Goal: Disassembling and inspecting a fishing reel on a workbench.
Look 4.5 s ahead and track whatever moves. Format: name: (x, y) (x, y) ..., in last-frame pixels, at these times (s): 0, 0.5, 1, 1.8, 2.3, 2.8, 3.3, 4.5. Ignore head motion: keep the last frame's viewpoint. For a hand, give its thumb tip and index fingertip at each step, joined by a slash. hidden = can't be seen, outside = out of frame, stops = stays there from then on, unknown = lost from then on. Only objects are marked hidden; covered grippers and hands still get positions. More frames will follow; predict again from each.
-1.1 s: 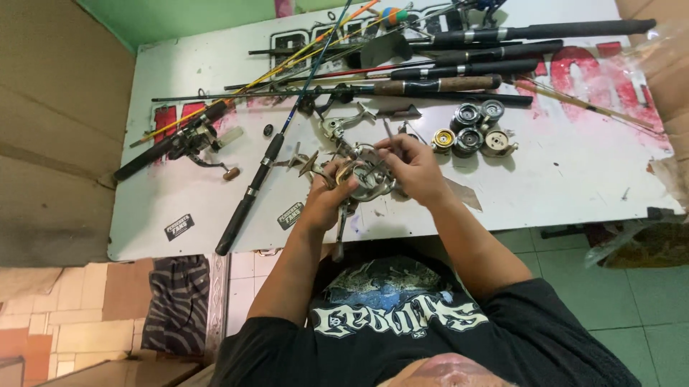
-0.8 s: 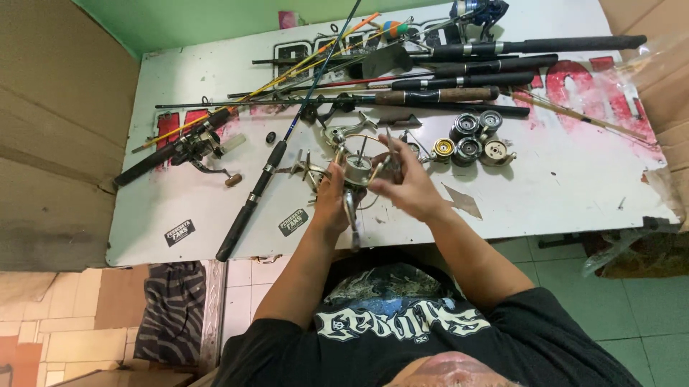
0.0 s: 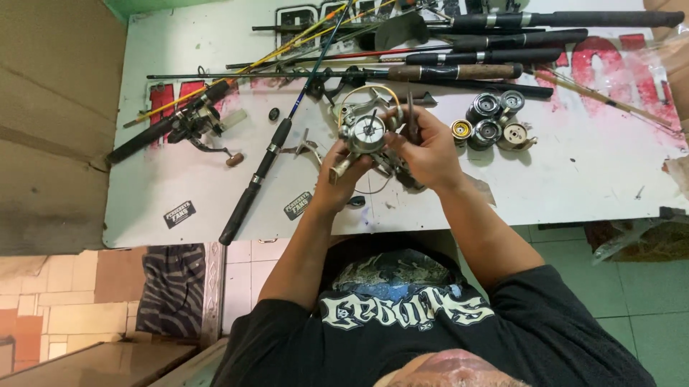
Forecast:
silver spinning reel with gold bail: (366, 140) (344, 133) (362, 146) (346, 131) (362, 143) (355, 136) (370, 142) (359, 137)
thin metal hand tool: (411, 113) (425, 118) (407, 120) (419, 128) (413, 121) (411, 135) (420, 131) (420, 135)
left hand: (373, 156)/(369, 139) (349, 145)/(351, 132) (367, 163)/(361, 148) (347, 146)/(350, 131) (367, 157)/(366, 147) (361, 150)/(354, 136) (371, 159)/(368, 143) (366, 151)/(362, 144)
right hand: (379, 136)/(386, 114) (392, 139)/(400, 118) (386, 139)/(383, 118) (402, 141)/(397, 134) (382, 136)/(391, 100) (379, 151)/(383, 131) (384, 145)/(391, 118) (384, 154)/(394, 123)

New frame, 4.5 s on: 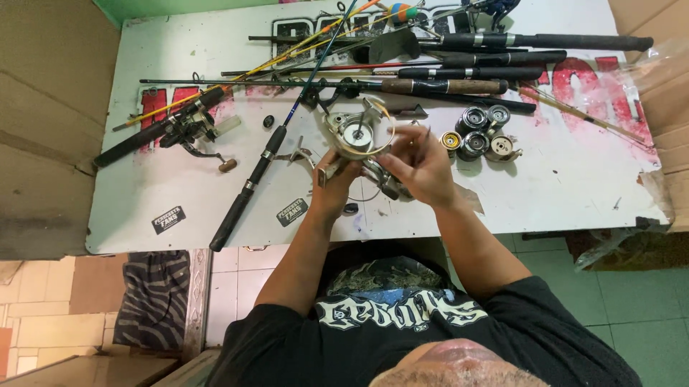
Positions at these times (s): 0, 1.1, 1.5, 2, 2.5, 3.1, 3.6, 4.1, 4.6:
silver spinning reel with gold bail: (356, 143) (366, 152) (369, 152) (362, 152) (345, 144) (368, 156) stops
thin metal hand tool: (417, 143) (424, 140) (419, 137) (430, 145) (424, 167) (410, 146) (411, 146) (407, 156) (400, 176)
left hand: (363, 158)/(359, 150) (368, 166)/(366, 150) (371, 166)/(370, 154) (362, 169)/(366, 157) (347, 163)/(348, 148) (366, 174)/(365, 156) (371, 162)/(362, 161) (372, 167)/(364, 166) (359, 174)/(356, 165)
right hand: (382, 160)/(391, 130) (387, 151)/(391, 126) (379, 156)/(386, 115) (389, 166)/(398, 134) (387, 178)/(387, 173) (378, 163)/(381, 142) (387, 156)/(392, 154) (407, 168)/(408, 159) (410, 179)/(405, 162)

